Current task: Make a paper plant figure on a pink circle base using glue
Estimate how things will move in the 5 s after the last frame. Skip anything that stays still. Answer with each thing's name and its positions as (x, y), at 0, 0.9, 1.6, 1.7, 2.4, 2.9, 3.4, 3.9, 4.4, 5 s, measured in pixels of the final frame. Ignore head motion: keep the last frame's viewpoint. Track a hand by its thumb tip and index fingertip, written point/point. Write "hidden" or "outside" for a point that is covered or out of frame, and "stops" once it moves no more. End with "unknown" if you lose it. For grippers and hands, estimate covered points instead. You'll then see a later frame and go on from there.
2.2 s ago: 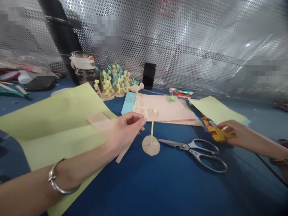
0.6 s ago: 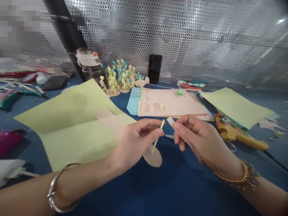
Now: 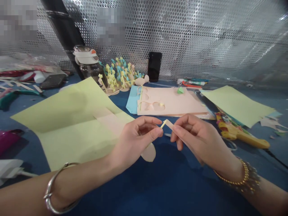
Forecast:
yellow paper stem on pink circle base: (150, 149) (150, 150) (150, 148) (149, 147) (151, 147) (152, 147) (154, 148) (156, 149) (157, 146) (157, 149)
narrow pink paper strip: (184, 140) (181, 141) (184, 146) (184, 147) (182, 147) (183, 148) (185, 150) (185, 151) (188, 153) (188, 153)
left hand: (164, 128)/(161, 124) (164, 129)/(162, 127) (164, 128)/(162, 127) (164, 128)/(162, 126) (163, 129)/(161, 127) (163, 129)/(161, 128) (165, 130)/(164, 129) (165, 131)/(167, 131) stops
right hand: (171, 126)/(176, 132) (171, 127)/(176, 134) (169, 130)/(165, 128) (169, 130)/(165, 128) (168, 131)/(165, 127) (168, 131)/(164, 128) (166, 129)/(166, 130) (165, 129)/(168, 132) (166, 130)/(168, 132) (167, 130)/(168, 133)

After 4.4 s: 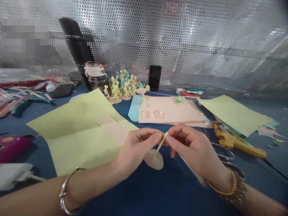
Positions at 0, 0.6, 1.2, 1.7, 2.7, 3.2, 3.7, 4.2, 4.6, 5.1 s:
yellow paper stem on pink circle base: (157, 153) (157, 155) (154, 158) (154, 158) (154, 157) (153, 157) (153, 157) (154, 154) (154, 154) (151, 156)

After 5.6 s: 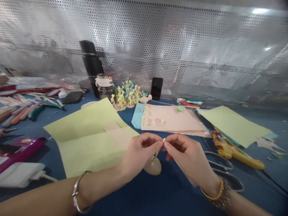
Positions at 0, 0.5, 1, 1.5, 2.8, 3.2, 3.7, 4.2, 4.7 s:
yellow paper stem on pink circle base: (154, 160) (155, 159) (155, 160) (155, 160) (156, 159) (157, 159) (159, 159) (157, 159) (157, 155)
narrow pink paper strip: (180, 166) (181, 166) (179, 165) (167, 146) (165, 143) (165, 142) (166, 145) (169, 149) (175, 150)
left hand: (164, 141)/(163, 144) (164, 141)/(163, 144) (166, 142)/(164, 143) (166, 142)/(163, 143) (165, 143)/(163, 144) (164, 142)/(163, 139) (163, 140)/(165, 141) (164, 140)/(165, 144) (158, 135)/(157, 138)
right hand: (164, 142)/(164, 146) (164, 142)/(164, 145) (166, 143)/(165, 145) (165, 143)/(165, 146) (165, 144)/(164, 146) (166, 144)/(163, 144) (166, 145)/(170, 139) (165, 147)/(169, 141) (172, 137)/(168, 151)

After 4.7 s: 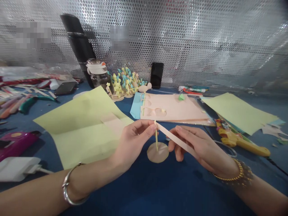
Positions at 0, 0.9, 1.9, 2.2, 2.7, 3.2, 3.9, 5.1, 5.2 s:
yellow paper stem on pink circle base: (158, 146) (170, 142) (164, 151) (167, 152) (168, 150) (171, 151) (169, 154) (163, 148) (163, 148)
narrow pink paper strip: (176, 140) (154, 167) (166, 133) (165, 134) (167, 133) (165, 131) (178, 158) (174, 145) (174, 145)
left hand: (158, 125)/(157, 128) (172, 139)/(163, 128) (168, 139)/(165, 140) (170, 140)/(165, 141) (168, 139)/(167, 137) (168, 138)/(165, 137) (169, 140)/(172, 136) (165, 135)/(164, 134) (164, 135)/(164, 135)
right hand: (174, 126)/(169, 142) (168, 138)/(171, 141) (164, 144)/(164, 146) (162, 145)/(164, 146) (165, 142)/(167, 143) (166, 138)/(167, 146) (165, 139)/(163, 147) (161, 147)/(163, 136) (161, 147)/(163, 137)

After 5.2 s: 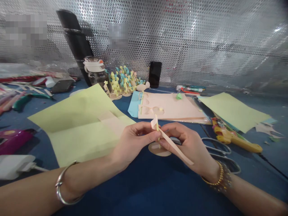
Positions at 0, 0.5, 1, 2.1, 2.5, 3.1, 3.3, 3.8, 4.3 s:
yellow paper stem on pink circle base: (160, 145) (160, 143) (159, 142) (157, 140) (157, 141) (156, 139) (155, 137) (156, 139) (156, 139)
narrow pink paper strip: (171, 142) (173, 139) (172, 138) (170, 133) (166, 130) (166, 127) (164, 126) (163, 128) (163, 129)
yellow hot glue gun: (233, 136) (233, 136) (233, 136) (233, 136) (231, 135) (216, 131) (208, 129) (204, 136) (203, 136)
left hand: (161, 132)/(161, 132) (162, 133)/(164, 132) (161, 132)/(163, 131) (160, 131)/(159, 131) (159, 130)/(158, 133) (158, 128)/(156, 130) (157, 127)/(156, 129) (159, 130)/(157, 130) (159, 130)/(157, 131)
right hand: (158, 144)/(160, 134) (161, 141)/(160, 134) (160, 140)/(162, 135) (172, 136)/(168, 124) (238, 138)/(227, 130) unknown

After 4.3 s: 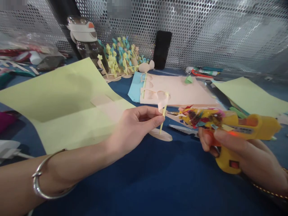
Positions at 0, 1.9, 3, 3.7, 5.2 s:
yellow hot glue gun: (230, 127) (272, 132) stops

